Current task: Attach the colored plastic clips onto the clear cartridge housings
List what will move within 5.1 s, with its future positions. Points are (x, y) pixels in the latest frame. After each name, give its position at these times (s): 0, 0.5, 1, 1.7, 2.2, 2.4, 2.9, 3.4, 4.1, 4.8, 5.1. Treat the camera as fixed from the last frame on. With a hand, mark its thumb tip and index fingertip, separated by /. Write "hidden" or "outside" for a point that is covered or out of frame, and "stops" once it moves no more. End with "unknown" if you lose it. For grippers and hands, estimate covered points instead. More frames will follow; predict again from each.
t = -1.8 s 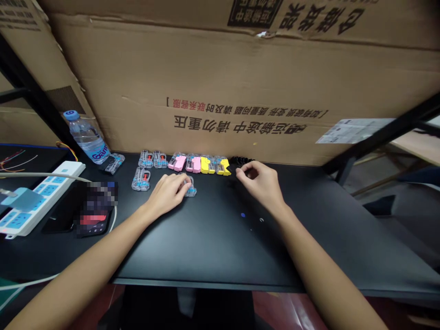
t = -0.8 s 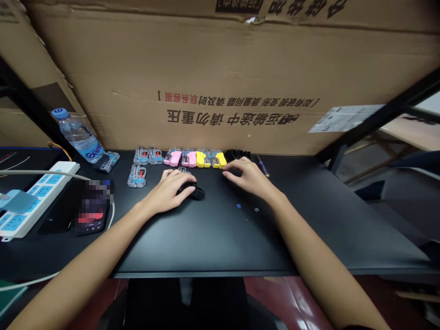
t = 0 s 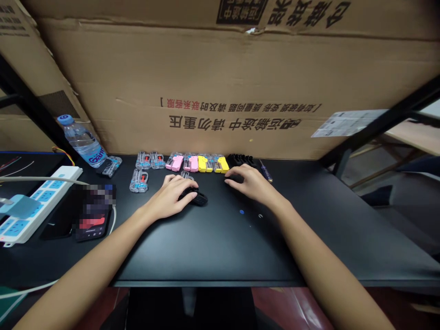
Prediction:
black plastic clip: (199, 198) (202, 198) (203, 203) (197, 203) (198, 203) (198, 203) (199, 202) (204, 200) (205, 207) stops
left hand: (195, 194)/(197, 190) (197, 202)/(199, 193) (201, 206)/(199, 200) (196, 190)/(191, 196) (195, 191)/(192, 197) (196, 192)/(193, 197) (196, 193)/(195, 197) (198, 201)/(195, 201) (196, 207)/(197, 209) stops
right hand: (225, 181)/(226, 179) (209, 193)/(203, 189) (211, 185)/(205, 185) (201, 198)/(197, 194) (198, 196)/(199, 193) (197, 197)/(198, 201) (198, 196)/(199, 201) (211, 186)/(209, 185) (209, 194)/(208, 193) (206, 194)/(199, 195) (205, 201)/(198, 203)

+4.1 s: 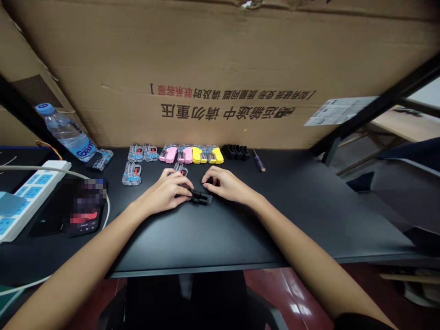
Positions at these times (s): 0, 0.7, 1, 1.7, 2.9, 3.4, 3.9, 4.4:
black plastic clip: (200, 197) (201, 196) (200, 197) (197, 194) (199, 192) (200, 192) (200, 191) (199, 187)
left hand: (191, 197)/(192, 200) (191, 198)/(193, 201) (190, 198)/(194, 200) (192, 198)/(193, 199) (191, 196)/(192, 196) (191, 197)/(192, 196) (191, 195)/(191, 195) (196, 194)/(197, 180)
right hand: (204, 185)/(203, 184) (200, 184)/(193, 186) (199, 191)/(193, 193) (197, 193)/(192, 192) (198, 195)/(195, 187) (198, 196)/(196, 189) (196, 196)/(194, 188) (198, 192)/(196, 185)

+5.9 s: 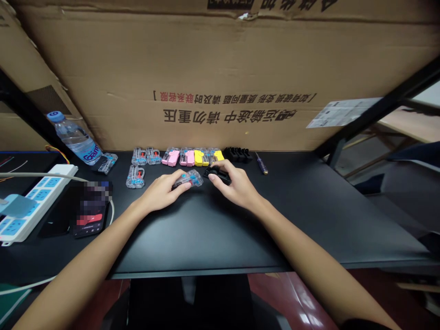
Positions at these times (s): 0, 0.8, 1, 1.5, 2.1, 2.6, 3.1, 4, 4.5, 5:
black plastic clip: (218, 176) (214, 183) (213, 181) (210, 181) (203, 180) stops
left hand: (191, 184)/(188, 184) (190, 174)/(186, 181) (190, 174)/(186, 181) (190, 175)/(188, 181) (190, 176)/(189, 181) (192, 179)/(188, 185) (192, 180)/(191, 186) (191, 182)/(186, 188) (191, 184)/(185, 191) (191, 180)/(187, 186)
right hand: (209, 176)/(210, 168) (206, 187)/(204, 174) (206, 187)/(201, 176) (200, 183)/(200, 176) (198, 178)/(192, 177) (197, 179)/(193, 180) (196, 181)/(196, 186) (196, 182)/(194, 183) (195, 184)/(198, 190) (196, 182)/(192, 182)

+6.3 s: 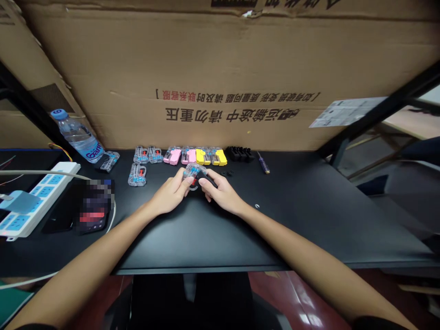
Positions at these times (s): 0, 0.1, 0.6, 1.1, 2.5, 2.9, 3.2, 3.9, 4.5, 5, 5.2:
clear cartridge housing with blue and red parts: (194, 175) (194, 175) (197, 184) (201, 186) (201, 186) (195, 169) (196, 166) (193, 170) (193, 176) (191, 181) (194, 182)
black plastic clip: (203, 177) (204, 178) (210, 179) (213, 182) (212, 185) (211, 171) (203, 165) (200, 174) (199, 183) (198, 187) (207, 185)
left hand: (193, 177)/(191, 183) (193, 178)/(190, 183) (182, 177)/(199, 171) (187, 181)/(202, 172) (189, 185)/(198, 179) (190, 178)/(190, 171) (195, 178)/(193, 182) (195, 183)/(192, 191) (190, 177)/(184, 194) (189, 184)/(181, 194) (190, 187)/(192, 192)
right hand: (198, 179)/(194, 177) (199, 180)/(194, 177) (209, 185)/(201, 167) (211, 187)/(199, 172) (205, 193)/(196, 177) (212, 177)/(210, 166) (205, 172)/(206, 173) (198, 176)/(200, 185) (198, 179)/(202, 196) (203, 182)/(209, 186) (198, 190)/(199, 180)

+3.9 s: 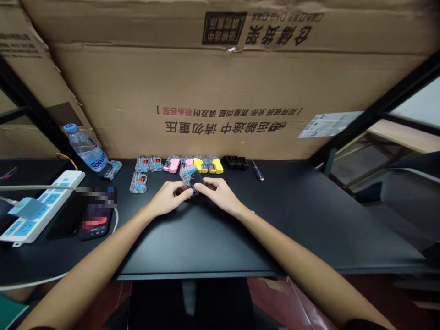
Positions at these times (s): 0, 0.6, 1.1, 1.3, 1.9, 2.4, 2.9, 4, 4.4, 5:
clear cartridge housing with blue and red parts: (189, 177) (190, 182) (188, 187) (192, 188) (197, 177) stops
black plastic clip: (197, 181) (196, 190) (195, 193) (204, 191) (209, 177) (205, 174) stops
clear cartridge housing with blue and red parts: (139, 183) (139, 183) (139, 183) (139, 183) (136, 182) (160, 187) (185, 193) (179, 184) (178, 179) (178, 179)
black plastic clip: (227, 162) (227, 162) (227, 162) (227, 162) (227, 162) (227, 162) (227, 162) (239, 163) (192, 193) (196, 200)
left hand: (193, 189)/(190, 197) (188, 183)/(182, 200) (187, 190)/(180, 200) (188, 193)/(190, 198) (167, 175)/(163, 181) (184, 191)/(177, 196) (185, 192)/(181, 196) (180, 182)/(179, 185) (196, 198)/(194, 195) (194, 205)/(192, 200)
right hand: (194, 183)/(197, 191) (195, 186)/(200, 202) (200, 189)/(206, 192) (195, 196)/(196, 186) (204, 178)/(202, 174) (239, 161)/(235, 162) (227, 174)/(226, 170) (234, 168)/(233, 163) (201, 195)/(196, 183) (225, 183)/(225, 180)

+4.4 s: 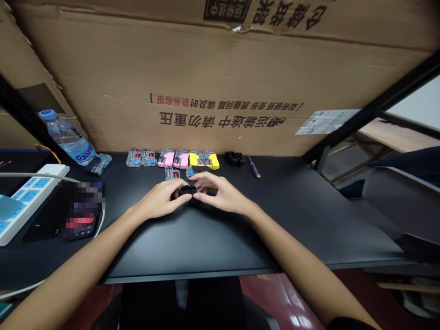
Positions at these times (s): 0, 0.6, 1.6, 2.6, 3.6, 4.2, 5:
black plastic clip: (188, 191) (191, 197) (186, 193) (184, 190) (185, 194) (185, 194) (194, 198)
left hand: (191, 196)/(189, 192) (189, 202)/(187, 197) (189, 196)/(180, 196) (187, 195)/(186, 190) (187, 199)/(187, 194) (187, 199)/(187, 194) (188, 201)/(195, 195)
right hand: (197, 193)/(192, 179) (221, 180)/(221, 176) (194, 193)/(194, 195) (192, 193)/(194, 195) (190, 196)/(190, 197) (191, 195)/(191, 196) (222, 177)/(223, 174)

